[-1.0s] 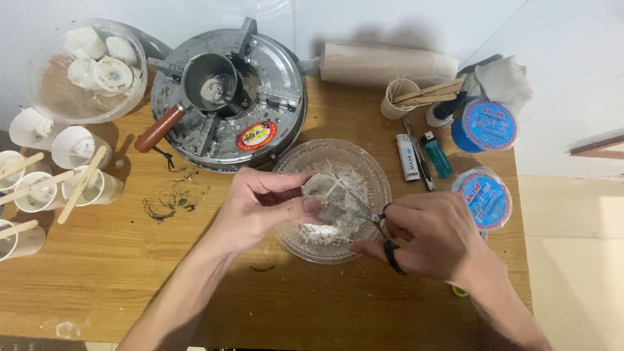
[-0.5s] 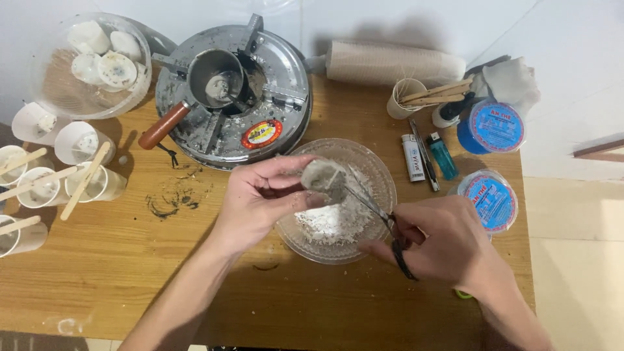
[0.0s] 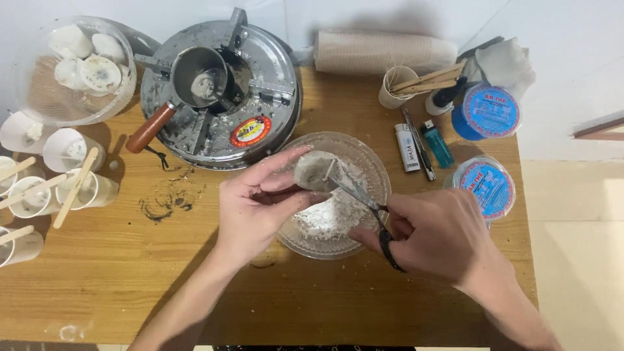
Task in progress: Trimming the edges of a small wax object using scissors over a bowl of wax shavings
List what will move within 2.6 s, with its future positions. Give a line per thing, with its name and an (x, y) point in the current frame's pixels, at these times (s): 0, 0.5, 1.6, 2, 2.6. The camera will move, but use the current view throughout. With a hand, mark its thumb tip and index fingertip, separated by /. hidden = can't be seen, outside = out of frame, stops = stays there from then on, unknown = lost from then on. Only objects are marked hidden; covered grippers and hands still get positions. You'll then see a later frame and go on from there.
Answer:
left hand: (317, 198)/(307, 149) (319, 201)/(307, 151) (322, 208)/(312, 166) (320, 206)/(306, 158) (321, 207)/(309, 161)
right hand: (358, 229)/(415, 236) (353, 227)/(416, 227) (341, 241)/(401, 239) (345, 238)/(406, 237) (347, 231)/(400, 240)

